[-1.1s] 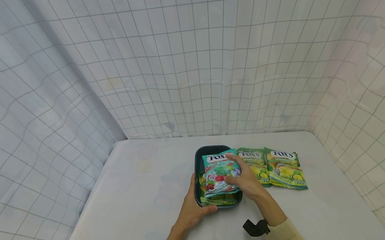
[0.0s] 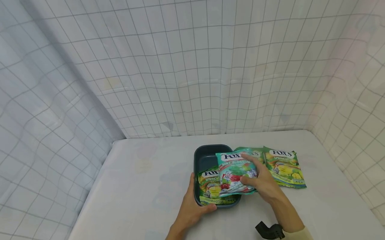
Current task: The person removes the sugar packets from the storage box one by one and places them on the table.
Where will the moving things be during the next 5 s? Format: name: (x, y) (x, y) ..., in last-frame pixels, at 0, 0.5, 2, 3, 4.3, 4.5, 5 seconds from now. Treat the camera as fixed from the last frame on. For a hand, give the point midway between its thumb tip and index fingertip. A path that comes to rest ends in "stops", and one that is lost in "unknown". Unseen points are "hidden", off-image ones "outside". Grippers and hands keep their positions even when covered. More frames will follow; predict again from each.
teal Fox's Mint Blossom candy packet: (236, 173) (242, 173) (260, 181) (259, 195) (258, 199) stops
right hand: (234, 166) (239, 166) (258, 174) (256, 189) (257, 190) (260, 189) (266, 182)

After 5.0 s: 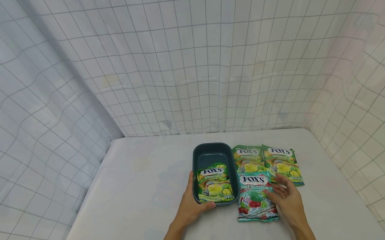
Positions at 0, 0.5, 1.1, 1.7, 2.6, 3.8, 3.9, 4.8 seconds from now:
right hand: (264, 180) (261, 174) (256, 175) (249, 167) (229, 163) (213, 167) (213, 168) (211, 170)

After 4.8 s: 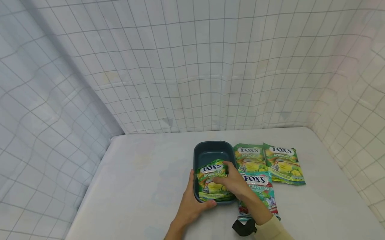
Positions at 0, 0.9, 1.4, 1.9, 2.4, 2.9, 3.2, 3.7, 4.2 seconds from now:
green Fox's Spring Tea candy packet: (215, 181) (214, 180) (214, 180) (215, 177) (221, 173) (233, 171) (242, 172) (259, 175) (271, 179)
right hand: (212, 169) (206, 172) (207, 172) (209, 170) (216, 165) (229, 163) (237, 163) (255, 166) (268, 169)

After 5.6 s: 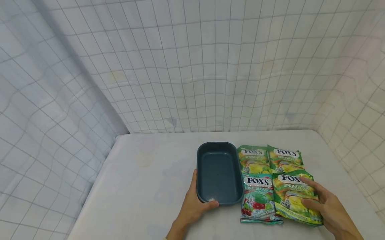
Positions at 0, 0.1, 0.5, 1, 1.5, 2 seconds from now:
green Fox's Spring Tea candy packet: (296, 197) (297, 198) (300, 203) stops
right hand: (292, 186) (292, 187) (294, 191) (292, 192) (294, 192) (300, 188)

